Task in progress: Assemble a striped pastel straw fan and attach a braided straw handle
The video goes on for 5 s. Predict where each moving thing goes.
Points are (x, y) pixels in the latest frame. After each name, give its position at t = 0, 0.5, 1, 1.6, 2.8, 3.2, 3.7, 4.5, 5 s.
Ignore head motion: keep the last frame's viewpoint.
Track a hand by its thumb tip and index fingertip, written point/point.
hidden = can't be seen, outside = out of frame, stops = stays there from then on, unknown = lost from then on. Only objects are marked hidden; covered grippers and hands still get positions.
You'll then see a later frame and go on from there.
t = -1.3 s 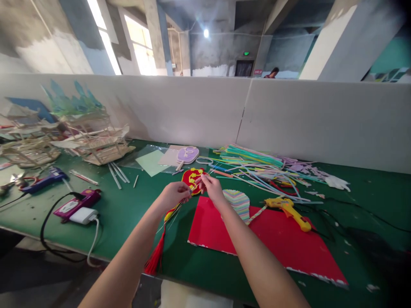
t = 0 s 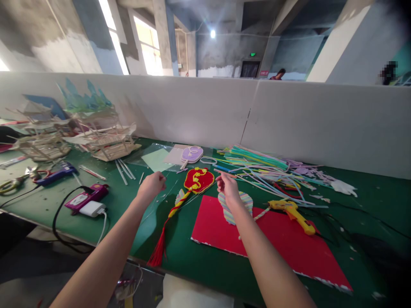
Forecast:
bunch of thin wires: (215, 178) (214, 180) (212, 184) (251, 177) (313, 209) (306, 205) (287, 213) (292, 219) (304, 201)
left hand: (166, 180)/(165, 184) (165, 193)/(165, 194) unknown
right hand: (221, 171)/(218, 180) (221, 173)/(217, 181) (220, 173)/(217, 183) (257, 181)/(253, 195) (294, 206)/(288, 210) (298, 207)/(289, 210) (292, 212)/(283, 211) (298, 213)/(289, 221) (304, 204)/(293, 210)

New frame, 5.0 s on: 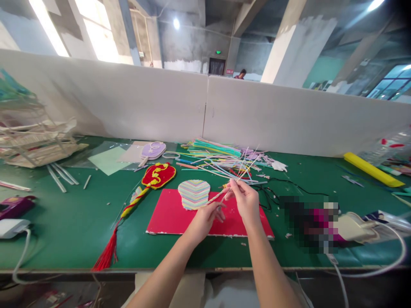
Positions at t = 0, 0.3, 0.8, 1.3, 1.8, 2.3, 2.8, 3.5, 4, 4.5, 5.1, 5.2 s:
bunch of thin wires: (236, 180) (235, 178) (217, 196) (221, 194) (229, 193) (231, 201) (225, 205) (217, 192) (220, 198) (222, 199) (220, 200) (218, 199)
left hand: (220, 208)/(227, 209) (221, 210)/(225, 216) (220, 216)/(225, 219) (221, 217)/(225, 222) (222, 216)/(226, 220) (227, 225)/(227, 236) (219, 233)/(220, 241) (213, 220)/(212, 225) (212, 227)/(212, 237) (210, 233)/(209, 240) stops
right hand: (232, 181)/(227, 188) (231, 182)/(226, 189) (219, 194)/(214, 204) unknown

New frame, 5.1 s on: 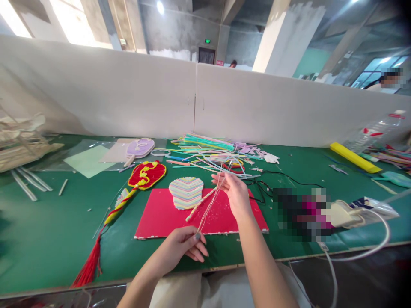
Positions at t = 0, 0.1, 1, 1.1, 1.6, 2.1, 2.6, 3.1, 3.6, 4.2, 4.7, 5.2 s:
bunch of thin wires: (213, 198) (211, 198) (204, 193) (205, 192) (206, 192) (197, 201) (207, 180) (206, 183) (206, 185) (209, 186) (212, 186) (214, 187)
bent thin wire strands: hidden hidden (197, 170) (197, 169) (189, 175) (147, 186) (96, 199) stops
left hand: (203, 235)/(203, 244) (203, 232)/(203, 241) (197, 200)/(199, 207) (198, 199)/(200, 206) (193, 201)/(195, 202) unknown
right hand: (226, 174)/(220, 175) (220, 176)/(215, 178) (212, 181)/(210, 184) (212, 181)/(211, 185) (210, 182)/(209, 186) (212, 181)/(212, 183) (215, 168)/(215, 170) (214, 173)/(212, 179) (211, 173)/(208, 182) (218, 170)/(214, 180) (224, 167)/(220, 177) (229, 166)/(226, 174)

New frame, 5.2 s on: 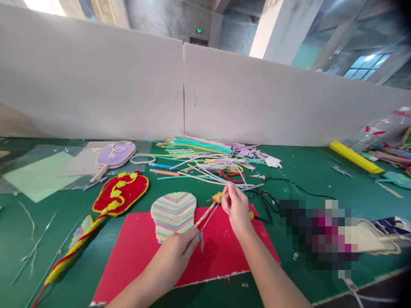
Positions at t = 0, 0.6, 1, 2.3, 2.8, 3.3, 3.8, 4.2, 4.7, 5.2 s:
bunch of thin wires: (211, 214) (204, 216) (204, 216) (194, 212) (178, 250) (206, 247) (227, 249) (213, 283) (199, 276) (202, 279)
left hand: (200, 233)/(200, 251) (199, 227)/(198, 247) (196, 224)/(199, 240) (183, 220)/(188, 220) (184, 246)/(195, 238) (202, 270)/(213, 254) (194, 244)/(211, 230) (190, 218)/(205, 221) (185, 213)/(190, 199) (185, 212)/(187, 212)
right hand: (231, 183)/(226, 193) (212, 194)/(206, 210) (219, 190)/(211, 205) (215, 196)/(205, 208) (214, 195)/(207, 207) (226, 183)/(221, 194) (238, 181)/(235, 195) (194, 226)/(198, 251) (183, 225)/(181, 240) (182, 227)/(180, 240)

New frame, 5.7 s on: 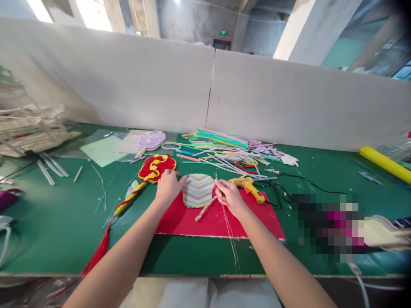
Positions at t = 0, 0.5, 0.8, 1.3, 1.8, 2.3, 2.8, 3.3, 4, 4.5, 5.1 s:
striped pastel fan head: (198, 190) (202, 188) (188, 166) (198, 161) (197, 166) (199, 167) (200, 166) (201, 162) (194, 158) (197, 159) (199, 163)
braided pastel handle: (206, 208) (210, 213) (207, 185) (201, 198) stops
left hand: (187, 176)/(181, 176) (197, 179)/(200, 177) (183, 167)/(186, 163) (196, 165)/(197, 159) (199, 169)/(199, 163) (200, 170)/(200, 164) (201, 169)/(201, 165) (205, 170)/(204, 164) (200, 165)/(197, 157) (203, 167)/(201, 160) (208, 175)/(207, 164)

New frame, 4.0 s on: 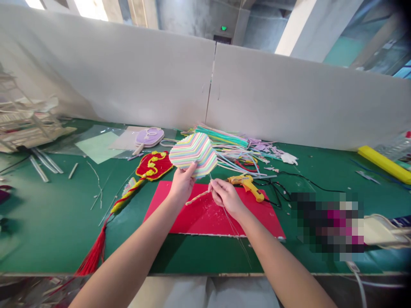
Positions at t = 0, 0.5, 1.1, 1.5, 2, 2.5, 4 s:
striped pastel fan head: (193, 155) (196, 156) (198, 160) (198, 164) (201, 166) (201, 166) (195, 163)
bunch of thin wires: (229, 220) (231, 220) (232, 216) (213, 181) stops
left hand: (199, 162)/(196, 154) (202, 164)/(200, 157) (207, 172)/(207, 161) (210, 173)/(207, 162) (208, 175)/(208, 165) (211, 176)/(208, 162) (205, 167)/(203, 161)

